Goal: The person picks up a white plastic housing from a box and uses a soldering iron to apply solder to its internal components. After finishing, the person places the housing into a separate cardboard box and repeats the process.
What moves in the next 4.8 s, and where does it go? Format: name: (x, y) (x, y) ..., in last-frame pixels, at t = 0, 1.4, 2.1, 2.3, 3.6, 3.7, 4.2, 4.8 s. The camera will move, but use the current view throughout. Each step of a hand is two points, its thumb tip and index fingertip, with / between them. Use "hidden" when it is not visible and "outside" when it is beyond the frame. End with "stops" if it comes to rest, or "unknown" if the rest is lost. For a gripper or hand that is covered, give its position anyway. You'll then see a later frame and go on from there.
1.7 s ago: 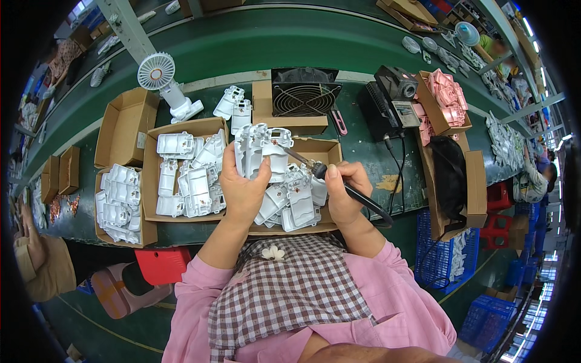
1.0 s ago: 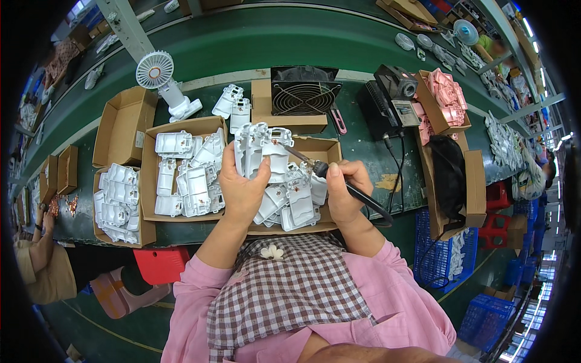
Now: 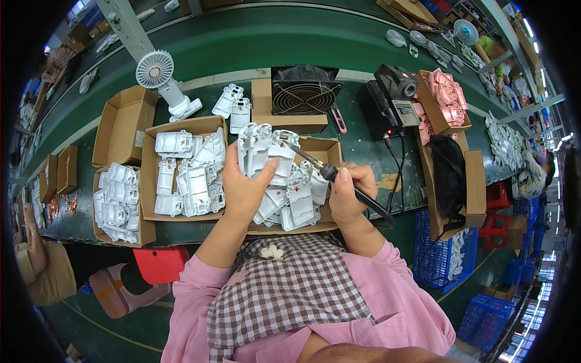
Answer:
black soldering iron: (336, 177) (323, 177) stops
left hand: (272, 160)/(254, 141) (268, 159)/(266, 152) (271, 161)/(270, 153) (272, 160)/(270, 153) (266, 155)/(272, 155) stops
right hand: (338, 171)/(342, 176) (322, 171)/(328, 174) stops

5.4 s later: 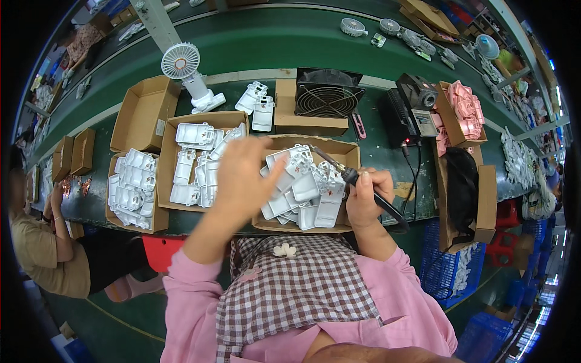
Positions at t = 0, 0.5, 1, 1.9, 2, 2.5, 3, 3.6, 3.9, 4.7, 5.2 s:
stack of white plastic housings: (194, 134) (194, 134) (194, 134) (194, 134) (194, 134) (176, 126) (186, 128) (178, 130) (181, 160) (201, 196) (206, 190)
left hand: (278, 157)/(268, 140) (178, 62)/(154, 59) (179, 60)/(163, 63) (188, 137)/(194, 121) (190, 142)/(195, 122) (182, 131)/(175, 123) (194, 133)/(180, 146) (186, 136)/(178, 125) (179, 161)/(171, 152) (192, 191)/(206, 183) (190, 201)/(208, 177)

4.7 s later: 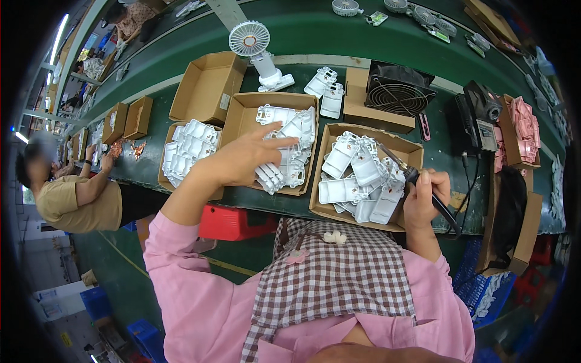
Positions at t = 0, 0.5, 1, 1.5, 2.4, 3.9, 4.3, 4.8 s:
stack of white plastic housings: (268, 173) (270, 169) (350, 146) (360, 141) (360, 139) (362, 142) (366, 140) (358, 130)
left hand: (254, 166)/(271, 160) (251, 174)/(273, 154) (353, 165)/(347, 136) (363, 153)/(357, 125) (367, 155)/(356, 124) (367, 158)/(356, 125) (369, 157)/(359, 122) (358, 143)/(349, 117)
right hand: (423, 172)/(424, 184) (421, 174)/(424, 182) (433, 179)/(434, 182) (417, 186)/(420, 187) (411, 172)/(413, 177) (416, 174)/(418, 179) (427, 183)/(431, 183) (424, 182)/(424, 181)

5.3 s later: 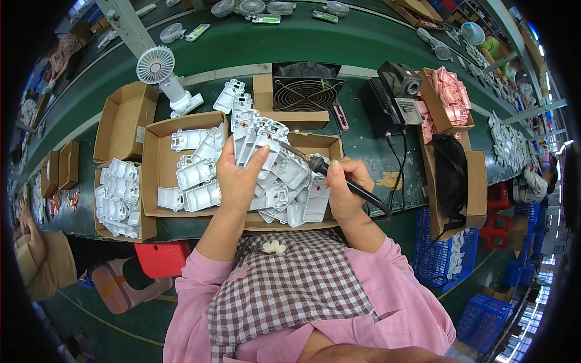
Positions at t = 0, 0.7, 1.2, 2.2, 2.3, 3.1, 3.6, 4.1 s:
left hand: (266, 147)/(255, 132) (268, 149)/(257, 133) (270, 152)/(262, 139) (264, 144)/(262, 133) (265, 146)/(261, 137) (266, 149)/(262, 139) stops
right hand: (331, 164)/(334, 171) (334, 163)/(337, 172) (334, 163)/(336, 172) (347, 169)/(345, 175) (345, 168)/(343, 175) (328, 164)/(332, 174) stops

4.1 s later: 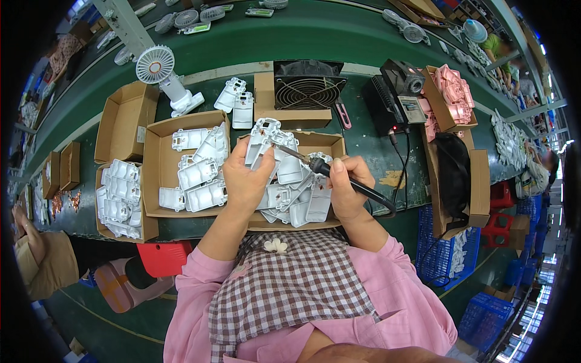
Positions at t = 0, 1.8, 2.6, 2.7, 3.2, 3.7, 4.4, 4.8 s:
black soldering iron: (328, 171) (325, 173) (329, 171) (328, 171) (342, 171) stops
stack of white plastic housings: (261, 142) (260, 149) (262, 154) (261, 154) (269, 166) (262, 170) stops
stack of white plastic housings: (172, 199) (172, 199) (172, 199) (172, 199) (172, 199) (174, 201) (195, 197) (206, 198)
left hand: (270, 151)/(267, 141) (267, 148)/(271, 143) (271, 153)/(274, 148) (273, 153)/(275, 147) (273, 165)/(267, 152) (163, 197)/(167, 185) (189, 200)/(189, 184) (204, 208)/(205, 187)
right hand: (334, 163)/(336, 173) (328, 167)/(333, 173) (335, 163)/(337, 172) (333, 163)/(336, 172) (354, 164)/(351, 172) (352, 160)/(351, 170) stops

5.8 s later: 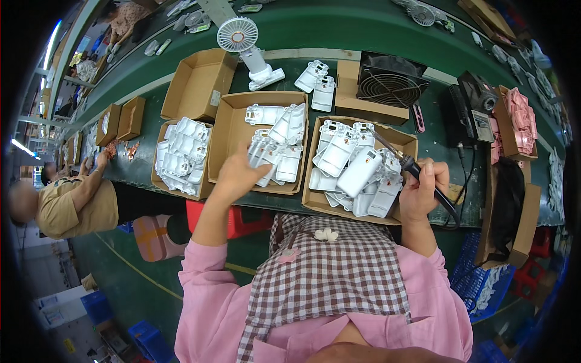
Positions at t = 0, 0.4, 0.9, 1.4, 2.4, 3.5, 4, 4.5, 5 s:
black soldering iron: (414, 169) (416, 169) (417, 173) (399, 168) (396, 166) (399, 168) (407, 175) (404, 178) (397, 173)
stack of white plastic housings: (264, 157) (282, 139) (339, 134) (338, 133) (338, 134) (338, 135) (318, 124) (324, 126) (337, 127)
left hand: (267, 166)/(249, 145) (290, 144)/(294, 123) (349, 144)/(345, 123) (351, 143)/(340, 124) (352, 145)/(341, 126) (354, 149)/(343, 128) (333, 131)/(309, 112) (330, 131)/(317, 114) (342, 135)/(332, 116)
right hand: (427, 165)/(424, 174) (429, 166)/(425, 173) (429, 183)/(427, 173) (406, 165)/(407, 170) (402, 163)/(404, 169) (409, 164)/(408, 171) (419, 177)/(416, 177) (417, 180)/(412, 178) (406, 172)/(405, 175)

